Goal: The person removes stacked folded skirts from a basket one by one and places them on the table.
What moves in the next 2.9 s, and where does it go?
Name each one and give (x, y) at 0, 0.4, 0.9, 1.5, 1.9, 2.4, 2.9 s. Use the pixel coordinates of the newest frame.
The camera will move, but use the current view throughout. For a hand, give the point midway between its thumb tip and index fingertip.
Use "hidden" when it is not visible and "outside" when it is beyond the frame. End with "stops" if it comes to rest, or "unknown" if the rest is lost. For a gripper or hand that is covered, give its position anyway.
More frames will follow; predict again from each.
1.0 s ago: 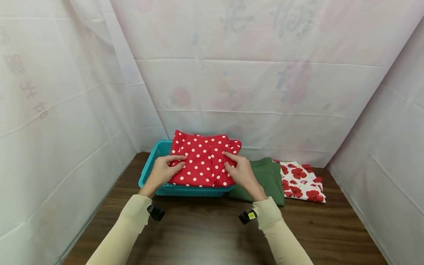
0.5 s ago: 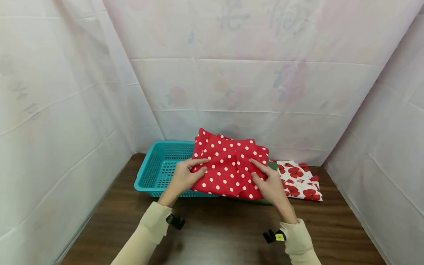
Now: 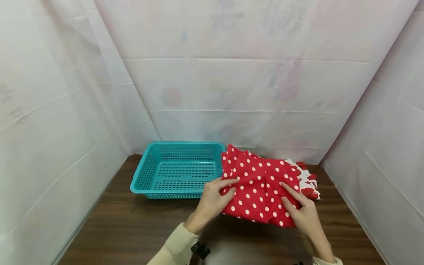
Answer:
red polka dot skirt: (261, 188) (271, 208) (267, 225) (258, 230) (251, 230) stops
left hand: (233, 187) (246, 208) (245, 226) (233, 235) (226, 234) (227, 229) (227, 228)
right hand: (277, 192) (287, 210) (282, 223) (274, 229) (266, 229) (263, 229) (261, 229)

